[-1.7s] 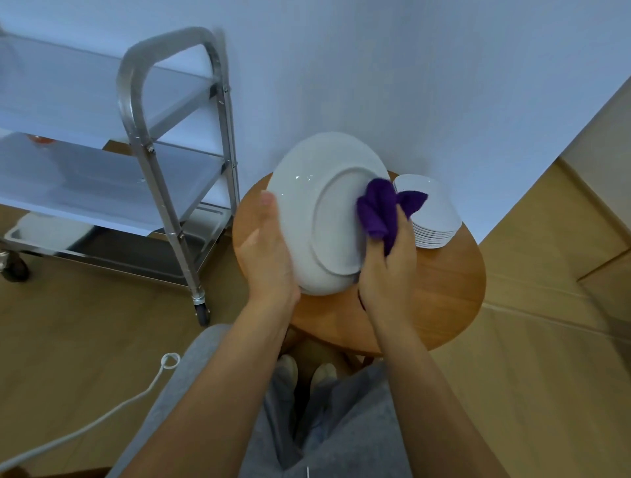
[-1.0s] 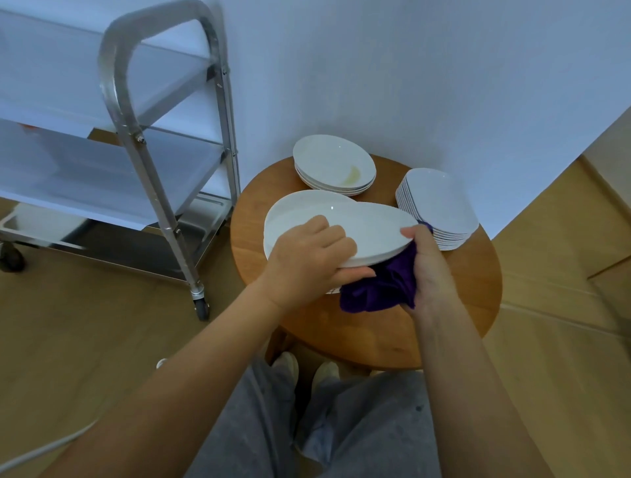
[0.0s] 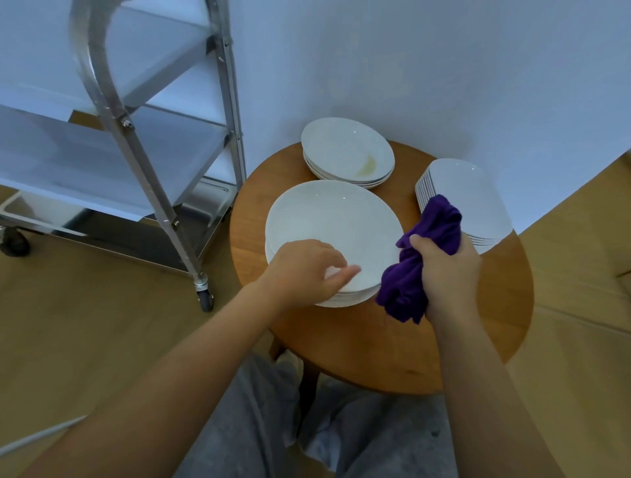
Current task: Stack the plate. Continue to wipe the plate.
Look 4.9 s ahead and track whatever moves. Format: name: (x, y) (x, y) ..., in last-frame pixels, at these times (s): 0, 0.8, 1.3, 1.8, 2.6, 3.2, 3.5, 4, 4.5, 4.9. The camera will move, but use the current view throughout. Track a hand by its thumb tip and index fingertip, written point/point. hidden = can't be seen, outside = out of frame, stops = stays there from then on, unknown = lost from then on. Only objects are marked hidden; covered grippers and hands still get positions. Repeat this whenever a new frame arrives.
purple cloth: (416, 260) (381, 213) (392, 226) (413, 266) (521, 364) (364, 283) (302, 345) (345, 398) (316, 341) (389, 301)
round white plate: (348, 149) (349, 144) (351, 139) (390, 183) (370, 310) (387, 383) (352, 359) (357, 381) (379, 417) (356, 393)
left hand: (359, 261)/(349, 261) (314, 165)/(317, 165) (310, 152)/(309, 150) (331, 203)/(330, 196) (287, 272)/(302, 255) (303, 329)/(330, 302) (259, 320)/(307, 311) (263, 323)/(321, 311) (297, 335)/(341, 321) (279, 332)/(302, 321)
right hand: (412, 232)/(429, 222) (368, 189)/(381, 180) (391, 194)/(400, 189) (414, 221)/(431, 218) (542, 299)/(549, 295) (349, 293)/(366, 251) (287, 377)/(280, 326) (339, 444)/(332, 376) (323, 372)/(310, 316) (394, 332)/(384, 282)

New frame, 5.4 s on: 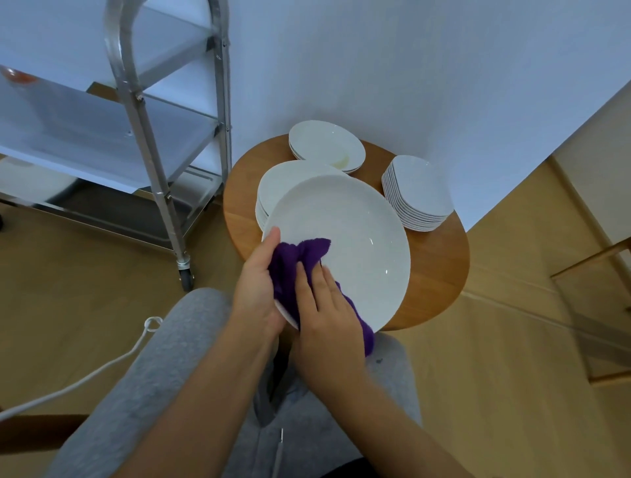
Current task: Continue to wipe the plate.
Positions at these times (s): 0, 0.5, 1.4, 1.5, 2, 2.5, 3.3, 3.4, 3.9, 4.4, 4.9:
purple cloth: (304, 276) (422, 260) (396, 206) (353, 197) (358, 229) (396, 227) (410, 241) (413, 236) (368, 270) (359, 223) (358, 233)
round white plate: (336, 254) (373, 221) (324, 248) (325, 253) (316, 260) (327, 234) (337, 248) (340, 245) (326, 210) (329, 235) (311, 208)
left hand: (281, 231)/(300, 234) (303, 217)/(289, 230) (321, 239)/(302, 202) (331, 243)/(316, 205) (318, 264)/(322, 215) (303, 246)/(293, 191) (301, 189)/(320, 186) (299, 183)/(316, 181) (312, 197)/(306, 174) (330, 204)/(327, 193) (295, 183)/(300, 176)
right hand: (288, 324)/(298, 272) (374, 256)/(399, 223) (368, 220)/(394, 168) (333, 248)/(361, 147) (335, 264)/(326, 167) (371, 232)/(404, 169) (402, 222)/(404, 201) (407, 213)/(410, 196) (374, 232)/(390, 227) (351, 207)/(356, 168) (346, 233)/(357, 199)

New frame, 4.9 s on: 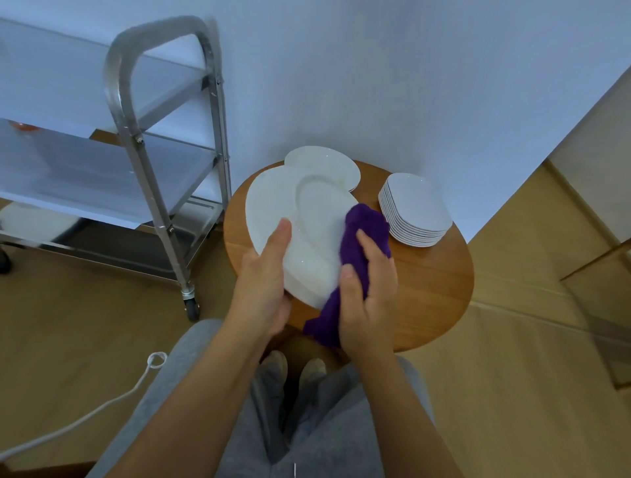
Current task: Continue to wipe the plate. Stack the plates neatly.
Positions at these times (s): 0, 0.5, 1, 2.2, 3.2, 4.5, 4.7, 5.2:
purple cloth: (355, 261) (365, 265) (411, 336) (362, 270) (369, 223) (361, 215) (362, 216) (358, 212)
round white plate: (308, 237) (335, 240) (384, 243) (310, 221) (302, 211) stops
round white plate: (322, 169) (322, 169) (322, 169) (322, 169) (322, 169) (322, 166) (323, 165) (340, 143)
left hand: (289, 218)/(294, 209) (344, 257)/(349, 268) (415, 300)/(407, 249) (257, 215)/(263, 223) (278, 170)/(275, 179) (290, 173)/(289, 172) (293, 168)/(292, 168) (298, 150)/(300, 150)
right hand: (343, 262)/(351, 228) (338, 213)/(371, 184) (419, 254)/(412, 242) (369, 232)/(378, 216) (371, 189)/(378, 175) (355, 182)/(358, 171) (356, 183)/(361, 173) (369, 158)/(367, 169)

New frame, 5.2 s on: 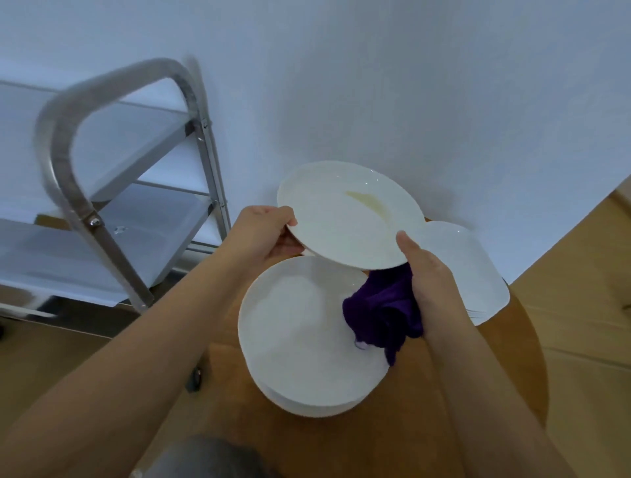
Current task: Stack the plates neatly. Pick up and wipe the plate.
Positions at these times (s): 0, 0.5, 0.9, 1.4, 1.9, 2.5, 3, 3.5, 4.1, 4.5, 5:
purple cloth: (383, 310) outside outside (396, 438) outside outside (332, 422) outside outside outside outside
round white plate: (351, 215) (356, 389) outside outside outside outside outside outside outside outside outside
left hand: (293, 224)/(296, 224) (274, 358)/(281, 337) (238, 428)/(256, 399) outside/(308, 444) outside outside outside outside/(230, 462) outside/(225, 442) outside/(220, 446) (227, 470)/(235, 462)
right hand: (394, 234)/(391, 244) (423, 419)/(414, 400) outside/(563, 414) (336, 423)/(367, 350) outside outside outside/(305, 407) outside/(374, 462) outside outside outside

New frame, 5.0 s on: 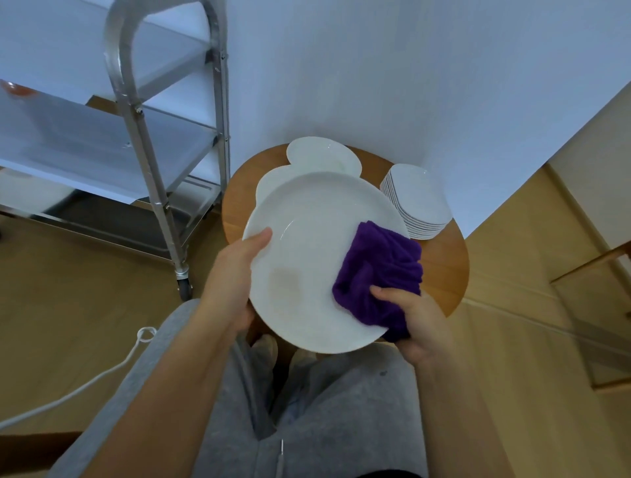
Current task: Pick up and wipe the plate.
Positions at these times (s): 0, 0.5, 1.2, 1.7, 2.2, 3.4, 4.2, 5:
purple cloth: (381, 276) (374, 271) (377, 270) (372, 278) (456, 253) (401, 282) (348, 211) (393, 272)
round white plate: (326, 262) (330, 238) (327, 247) (333, 244) (312, 269) (320, 226) (306, 285) (296, 251)
left hand: (267, 225)/(271, 222) (279, 257)/(272, 243) (279, 263)/(270, 232) (283, 257)/(274, 242) (254, 264)/(255, 250) (271, 245)/(275, 236) (299, 279)/(301, 268) (261, 239)/(253, 214)
right hand: (366, 290)/(364, 273) (350, 278)/(361, 272) (356, 278)/(368, 267) (352, 285)/(364, 280) (441, 244)/(463, 237) (394, 286)/(400, 257) (333, 211)/(335, 212) (378, 270)/(371, 247)

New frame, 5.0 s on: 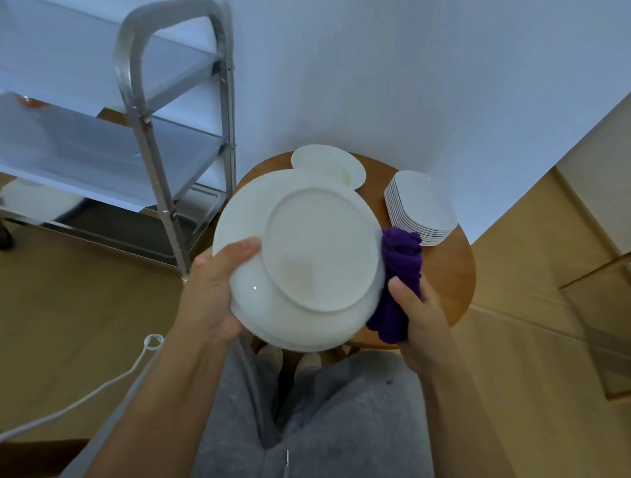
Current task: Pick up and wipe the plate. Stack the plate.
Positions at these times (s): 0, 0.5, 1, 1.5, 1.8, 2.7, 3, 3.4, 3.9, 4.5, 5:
purple cloth: (397, 281) (409, 267) (356, 270) (378, 224) (377, 252) (406, 305) (390, 287) (385, 244) (370, 233) (370, 175) (368, 186)
round white plate: (301, 260) (321, 300) (309, 244) (342, 271) (339, 284) (372, 235) (344, 231) (316, 216) (316, 213) (317, 221) (317, 221)
left hand: (266, 249)/(258, 223) (258, 234)/(286, 223) (305, 243)/(307, 216) (339, 263)/(361, 245) (344, 274)/(370, 260) (342, 256)/(302, 194) (283, 223)/(287, 213) (266, 205)/(267, 195) (267, 205)/(260, 199) (288, 163)/(288, 166) (298, 175)/(299, 174)
right hand: (383, 279)/(375, 255) (382, 277)/(385, 266) (336, 279)/(342, 260) (367, 209)/(359, 201) (366, 247)/(354, 256) (408, 274)/(420, 253) (385, 257)/(401, 243) (367, 231)/(386, 216) (358, 234)/(366, 215) (364, 179)/(372, 168) (356, 183)/(364, 177)

